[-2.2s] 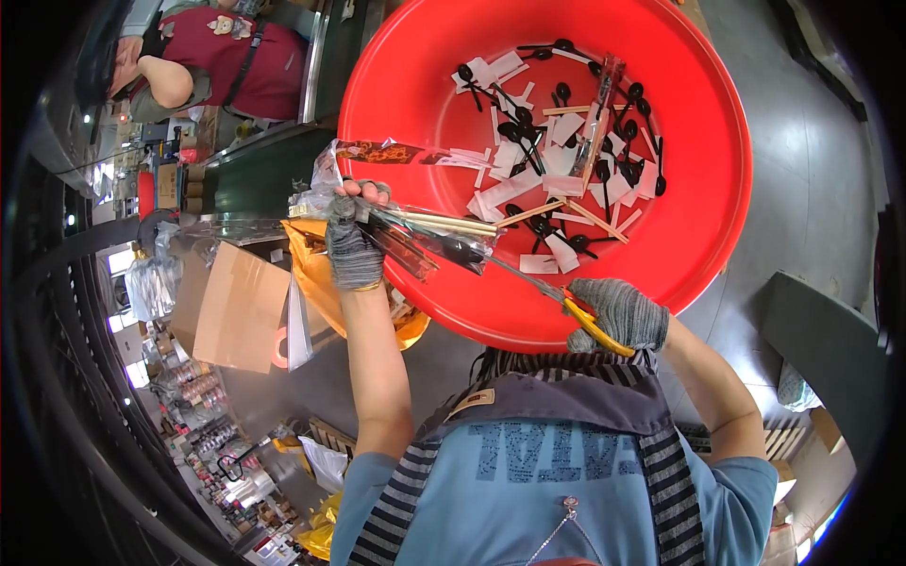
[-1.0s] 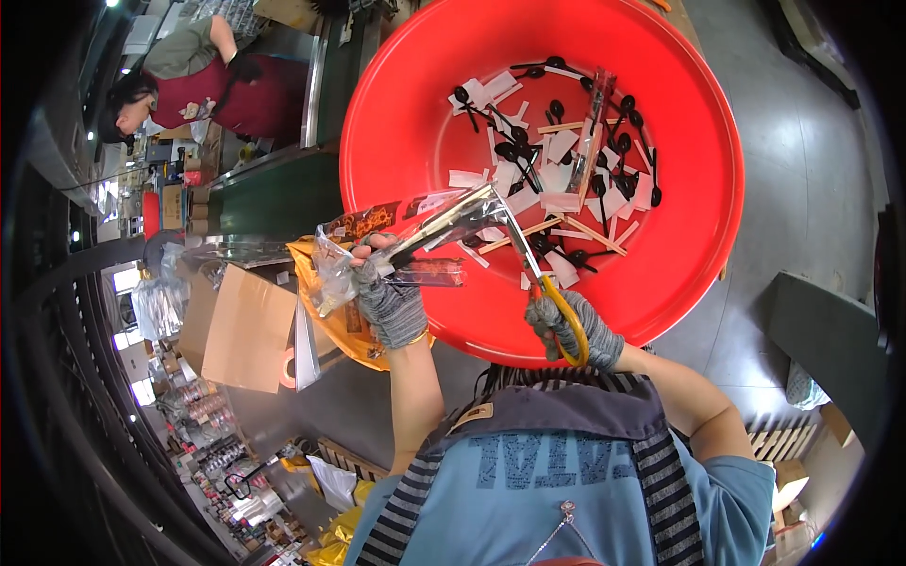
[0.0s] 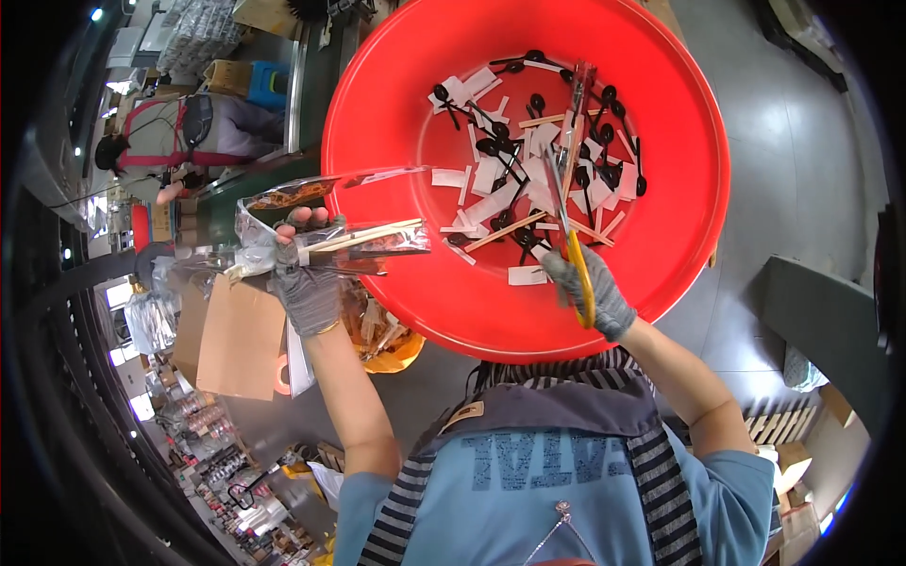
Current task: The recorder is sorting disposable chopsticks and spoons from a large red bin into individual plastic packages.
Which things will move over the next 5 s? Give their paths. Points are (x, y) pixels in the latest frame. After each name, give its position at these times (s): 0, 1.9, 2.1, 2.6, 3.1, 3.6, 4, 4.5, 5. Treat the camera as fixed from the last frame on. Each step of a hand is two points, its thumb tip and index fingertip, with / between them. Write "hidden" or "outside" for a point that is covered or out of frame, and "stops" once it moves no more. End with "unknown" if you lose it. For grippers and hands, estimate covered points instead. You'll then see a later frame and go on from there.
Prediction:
yellow-handled scissors: (571, 238) (593, 145) (577, 139) (540, 137) (597, 138) (583, 171) (530, 194) (538, 215) (570, 213)
bunch of clear plastic cutlery wrappers: (319, 238) (331, 325) (352, 315) (350, 314) (350, 314) (350, 314) (350, 314) hidden hidden
single clear plastic cutlery packet: (573, 125) (573, 125) (570, 127) (511, 130) (462, 157) (426, 170) (440, 177) (410, 200) (328, 231)
left hand: (281, 244)/(291, 236) (336, 314)/(316, 312) (365, 297)/(367, 288) (398, 218)/(404, 202) (461, 160)/(478, 134) (445, 215)/(463, 193) (428, 238)/(433, 221) (372, 253)/(377, 225) (318, 235)/(324, 205)
right hand: (543, 264)/(548, 257) (599, 171)/(606, 161) (591, 155)/(603, 146) (516, 172)/(526, 147) (563, 174)/(575, 166) (570, 172)/(565, 175) (507, 241)/(533, 202) (523, 243)/(545, 237) (555, 238)/(572, 245)

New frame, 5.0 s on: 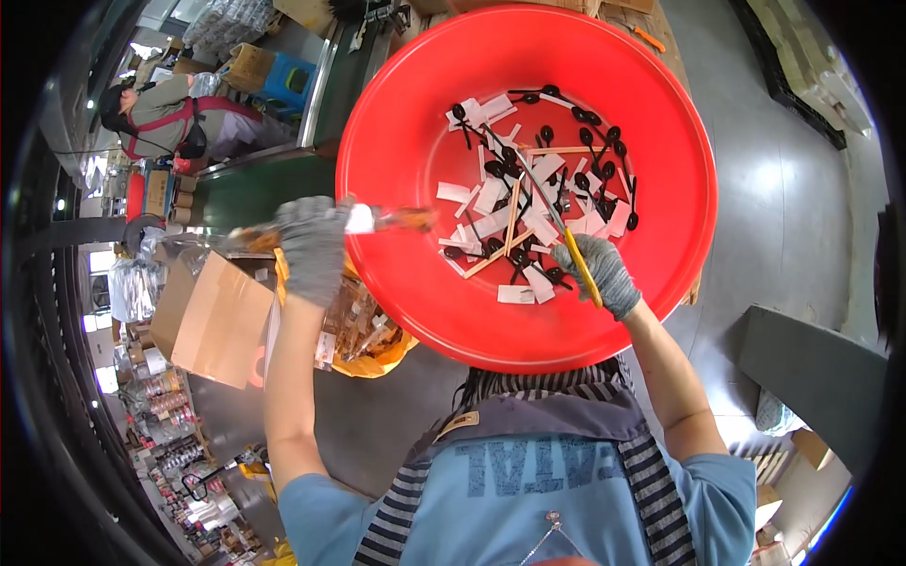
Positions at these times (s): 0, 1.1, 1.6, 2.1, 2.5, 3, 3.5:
yellow-handled scissors: (568, 236) (423, 325) (595, 241) hidden hidden hidden hidden
single clear plastic cutlery packet: (340, 222) (355, 310) hidden hidden hidden hidden hidden
bundle of wooden chopsticks: hidden hidden hidden hidden (505, 200) (437, 222) (498, 235)
left hand: (330, 224)/(340, 197) (352, 306)/(359, 297) (334, 317)/(302, 314) (523, 254)/(493, 205) (502, 213)/(498, 207) (460, 224)/(463, 224) (498, 246)/(493, 247)
right hand: (553, 256)/(566, 266) (436, 342)/(451, 312) (591, 251)/(596, 238) (713, 255)/(700, 255) (735, 195)/(731, 196) (579, 154)/(576, 152) (572, 201)/(574, 195)

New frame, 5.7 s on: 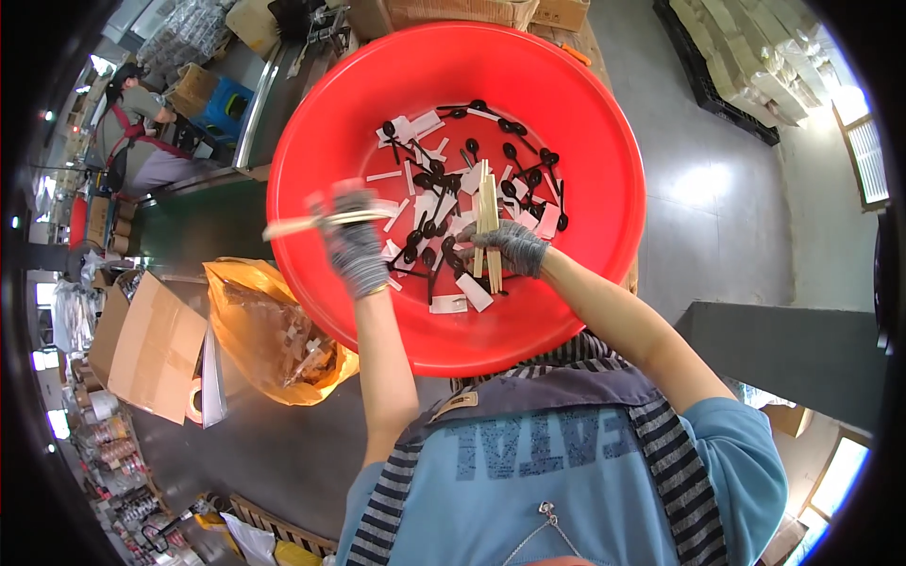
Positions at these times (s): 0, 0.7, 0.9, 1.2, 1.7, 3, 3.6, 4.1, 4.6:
bundle of wooden chopsticks: (487, 226) (476, 250) (483, 272) (485, 280) (476, 273) (462, 272) (464, 262) outside outside
left hand: (321, 229)/(316, 209) (461, 231)/(469, 231) (470, 251)/(472, 255) (477, 254)/(483, 249) (469, 239)/(472, 227) (420, 237)/(431, 226) (451, 233)/(453, 217) (394, 237)/(395, 232) (407, 242)/(401, 237)
right hand: (470, 243)/(461, 239) (465, 252)/(449, 263) (469, 275)/(458, 280) (473, 297)/(468, 304) (470, 283)/(456, 292) (465, 272)/(447, 289) (461, 281)/(457, 287) (468, 27)/(486, 12) (421, 189)/(429, 174)

